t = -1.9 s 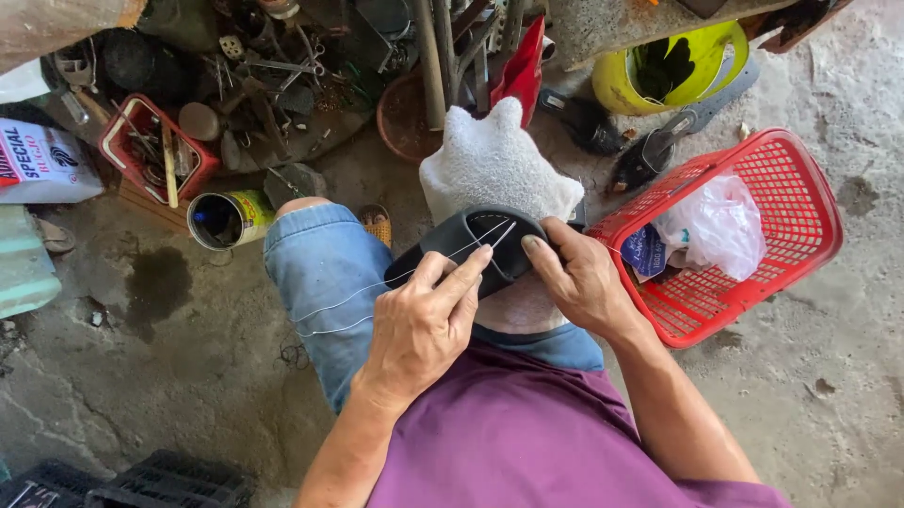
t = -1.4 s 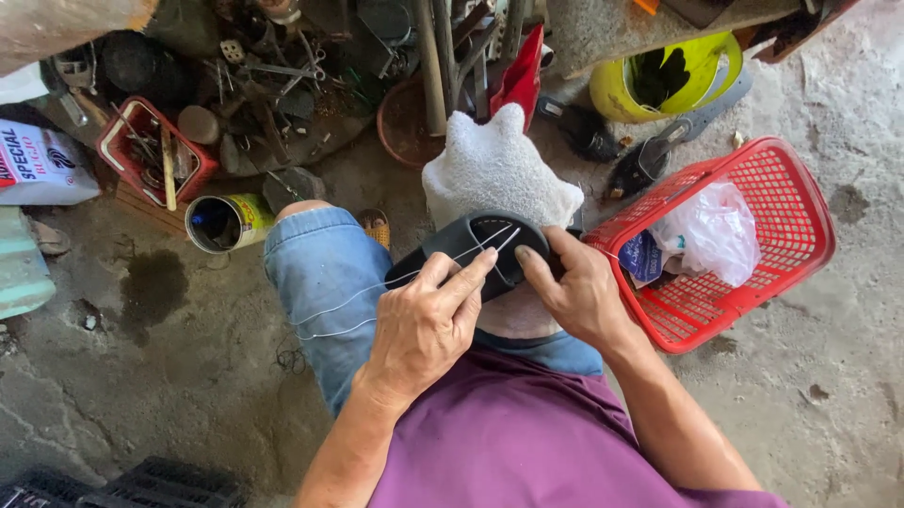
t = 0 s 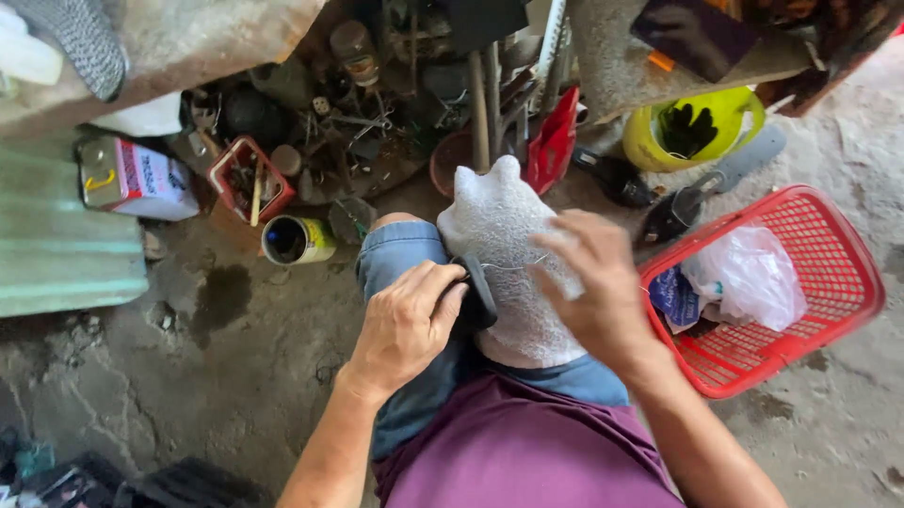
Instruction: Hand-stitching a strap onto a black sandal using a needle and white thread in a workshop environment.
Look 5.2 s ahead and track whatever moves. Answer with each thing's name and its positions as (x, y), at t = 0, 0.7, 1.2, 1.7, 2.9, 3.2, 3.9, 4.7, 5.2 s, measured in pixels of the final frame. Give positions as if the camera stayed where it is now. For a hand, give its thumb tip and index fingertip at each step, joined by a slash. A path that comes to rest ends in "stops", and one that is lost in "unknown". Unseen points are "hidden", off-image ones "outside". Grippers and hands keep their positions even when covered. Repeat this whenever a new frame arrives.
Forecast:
black slide sandal: (475, 291) (483, 272) (476, 269) (459, 269) (479, 259) (475, 259) (484, 258) (472, 268) (482, 263)
stitching awl needle: (463, 275) (479, 255) (460, 253) (411, 314) (484, 273) (482, 277) (478, 253) (265, 369) (153, 406)
white thread: (511, 265) (495, 245) (459, 244) (428, 278) (459, 254) (454, 249) (480, 245) (394, 325) (358, 331)
left hand: (461, 285)/(469, 277) (478, 258)/(477, 266) (474, 257)/(450, 274) (403, 307)/(371, 307) (482, 270)/(474, 254) (484, 301)/(486, 302) (467, 248)/(464, 249) (279, 372)/(274, 384) (172, 392)/(193, 401)
right hand: (538, 265)/(535, 238) (506, 257)/(492, 240) (526, 254)/(473, 241) (516, 274)/(493, 267) (507, 258)/(518, 270) (503, 261)/(516, 272) (504, 251)/(527, 268) (496, 257)/(507, 255) (518, 243)/(530, 263)

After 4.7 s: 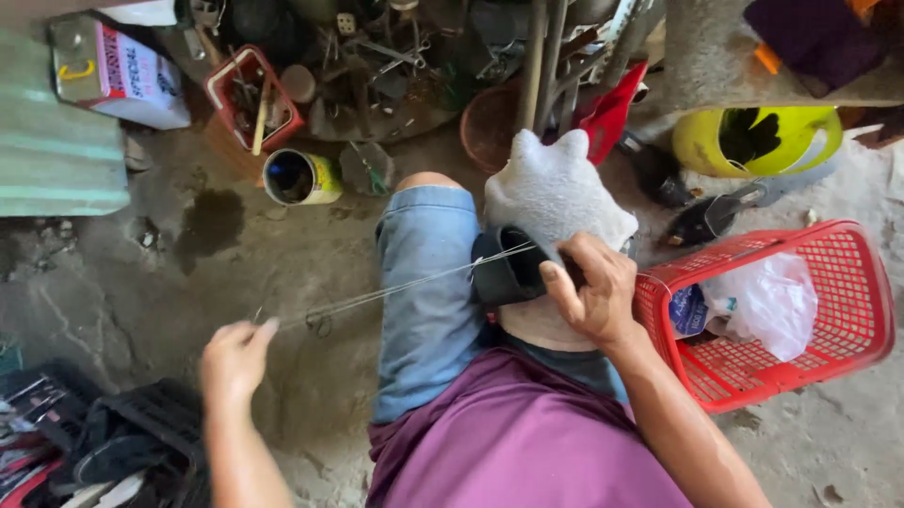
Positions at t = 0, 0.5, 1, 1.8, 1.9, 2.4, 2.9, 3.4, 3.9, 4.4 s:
black slide sandal: (511, 265) (523, 260) (519, 261) (515, 257) (515, 258) (528, 252) (530, 257) (530, 253) (528, 252) (540, 254)
stitching awl needle: (257, 319) (132, 343) (454, 307) (512, 320) (516, 320) (540, 309) (498, 255) (554, 249) (554, 248) (565, 233)
white thread: (395, 288) (355, 286) (486, 253) (418, 284) (409, 280) (416, 282) (521, 236) (486, 242) stops
left hand: (272, 325)/(265, 335) (153, 330)/(176, 341) (468, 270)/(457, 246) (523, 292)/(547, 264) (519, 291)/(549, 263) (523, 284)/(560, 256) (486, 278)/(494, 242) (526, 281)/(548, 261) (520, 280)/(552, 256) (536, 244)/(577, 233)
right hand: (544, 262)/(553, 259) (570, 249)/(576, 271) (559, 260)/(568, 267) (757, 215)/(733, 249) (686, 249)/(685, 237) (568, 277)/(580, 265) (588, 251)/(576, 264) (586, 253)/(576, 266) (574, 266)/(575, 265) (561, 267)/(570, 263)

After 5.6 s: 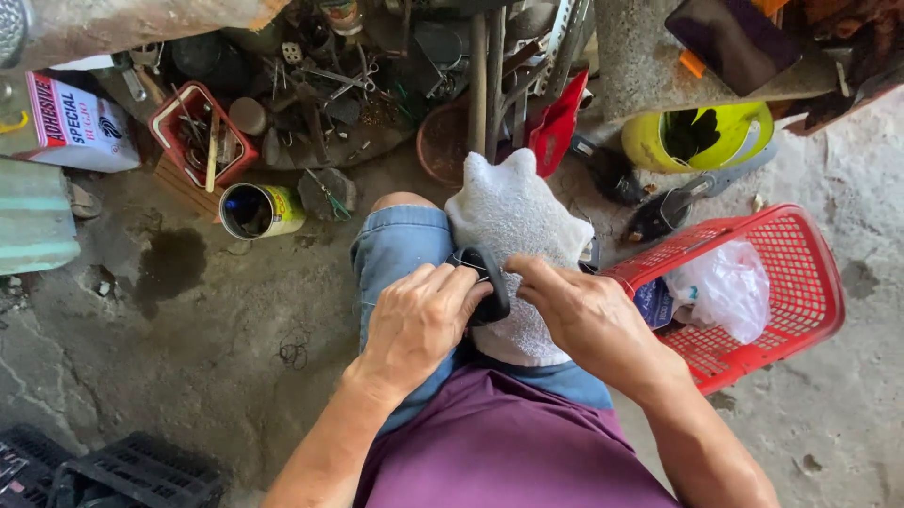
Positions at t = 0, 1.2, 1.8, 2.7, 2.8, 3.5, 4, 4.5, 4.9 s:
black slide sandal: (482, 285) (471, 289) (471, 289) (489, 281) (491, 280) (491, 282) (485, 285) (495, 281) (502, 278)
stitching awl needle: (482, 279) (400, 322) (390, 319) (472, 307) (467, 305) (229, 364) (270, 348) (477, 328) (483, 340)
white thread: (490, 270) (458, 286) (450, 288) (459, 294) (467, 278) (372, 311) (429, 308) (487, 290) (532, 272)
left hand: (489, 289)/(466, 296) (438, 298)/(423, 330) (415, 303)/(409, 279) (465, 324)/(434, 357) (464, 294)/(438, 314) (253, 376)/(250, 381) (275, 349)/(261, 330) (484, 314)/(490, 305) (491, 321)/(511, 299)
right hand: (524, 288)/(504, 261) (598, 335)/(574, 357) (497, 310)/(517, 249) (524, 295)/(544, 299) (530, 297)/(561, 316) (522, 298)/(557, 315) (626, 260)/(634, 248) (531, 280)/(532, 297) (568, 248)/(570, 274)

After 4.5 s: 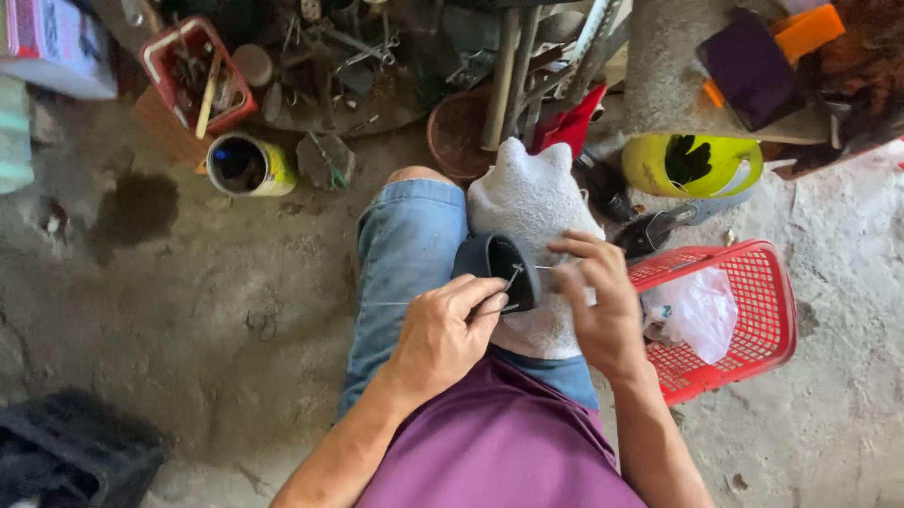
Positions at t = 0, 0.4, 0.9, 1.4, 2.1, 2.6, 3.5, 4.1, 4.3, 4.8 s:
black slide sandal: (497, 272) (503, 271) (510, 267) (513, 268) (502, 263) (504, 263) (495, 264) (511, 262) (514, 260) (499, 269)
stitching awl needle: (496, 310) (499, 324) (521, 320) (500, 283) (554, 267) (548, 265) (523, 251) (518, 256) (519, 253) (457, 274)
white thread: (514, 274) (555, 263) (396, 302) (524, 266) (421, 302) (421, 302) (583, 248) (553, 252) (543, 249) (498, 260)
left hand: (506, 297)/(512, 290) (510, 306)/(531, 287) (524, 294)/(549, 272) (494, 289)/(511, 259) (525, 296)/(551, 276) (515, 291)/(546, 270) (487, 260)/(527, 248) (495, 263)/(502, 273) (505, 264)/(503, 269) (486, 297)/(412, 289)
right hand: (556, 270)/(553, 287) (588, 246)/(584, 272) (533, 307)/(558, 267) (567, 273)/(569, 274) (567, 271)/(562, 270) (553, 275)/(562, 267) (572, 252)/(582, 226) (557, 261)/(550, 242) (557, 281)/(551, 236) (553, 276)/(520, 251)

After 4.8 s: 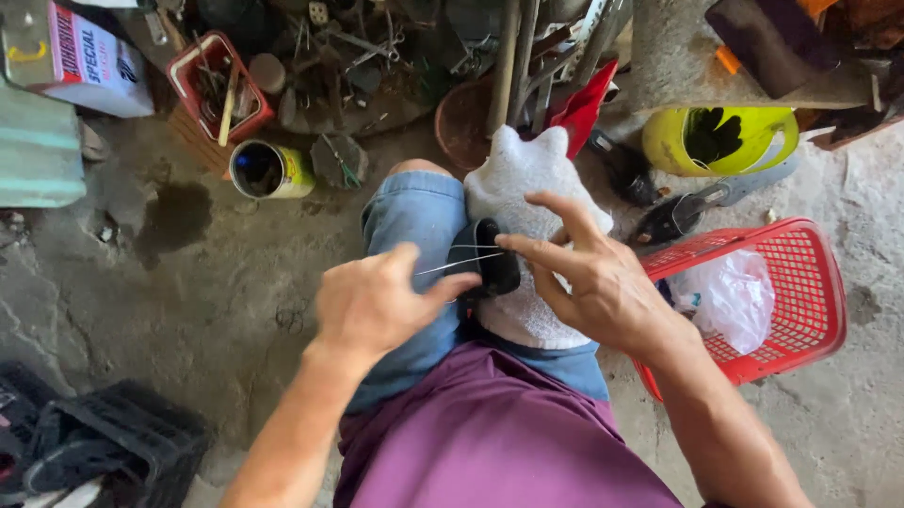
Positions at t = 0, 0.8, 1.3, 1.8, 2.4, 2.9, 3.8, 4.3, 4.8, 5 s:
black slide sandal: (486, 258) (485, 264) (485, 260) (505, 249) (495, 250) (506, 251) (502, 245) (507, 249) (505, 244) (502, 244)
stitching awl needle: (445, 265) (480, 275) (504, 283) (511, 256) (185, 335) (498, 286) (517, 283) (462, 265) (539, 244) (537, 244)
white thread: (473, 248) (460, 259) (462, 250) (497, 242) (355, 285) (393, 240) (381, 234) stops
left hand: (473, 287)/(403, 282) (499, 280)/(497, 263) (520, 313)/(495, 334) (498, 244)/(497, 246) (202, 340)/(202, 357) (503, 273)/(494, 235) (512, 264)/(548, 251) (454, 260)/(463, 225) (497, 273)/(536, 250) (495, 273)/(536, 248)
right hand: (537, 264)/(500, 239) (526, 307)/(558, 235) (526, 276)/(543, 290) (541, 259)/(558, 285) (543, 253)/(562, 281) (593, 240)/(583, 256) (549, 268)/(558, 261) (566, 253)/(565, 262) stops

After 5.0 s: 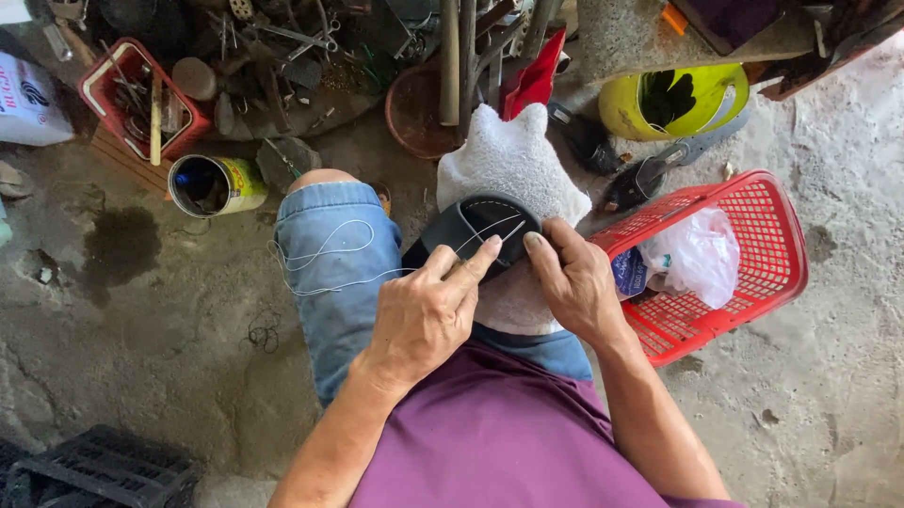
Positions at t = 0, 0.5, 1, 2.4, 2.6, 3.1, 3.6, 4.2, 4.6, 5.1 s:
black slide sandal: (470, 238) (478, 235) (481, 235) (461, 243) (454, 244) (446, 246) (446, 246) (453, 245) stops
stitching awl needle: (506, 237) (502, 242) (493, 229) (454, 242) (418, 251) (378, 281) (427, 277) (443, 258) (322, 343) (192, 359)
white thread: (336, 251) (336, 251) (354, 240) (327, 246) (375, 237) (408, 247) (360, 250) (425, 243) (397, 286) (382, 271)
left hand: (466, 273)/(505, 242) (475, 266)/(521, 223) (464, 247)/(501, 220) (479, 244)/(445, 247) (463, 260)/(383, 259) (425, 261)/(409, 284) (449, 267)/(463, 257) (435, 242)/(425, 241) (353, 349)/(341, 359) (193, 372)/(173, 364)
right hand: (533, 240)/(534, 253) (521, 245)/(530, 245) (585, 216)/(576, 202) (513, 245)/(467, 222) (499, 247)/(461, 235) (568, 225)/(537, 211) (475, 282)/(481, 203) (474, 275)/(475, 208) (483, 263)/(482, 207) (595, 183)/(597, 211)

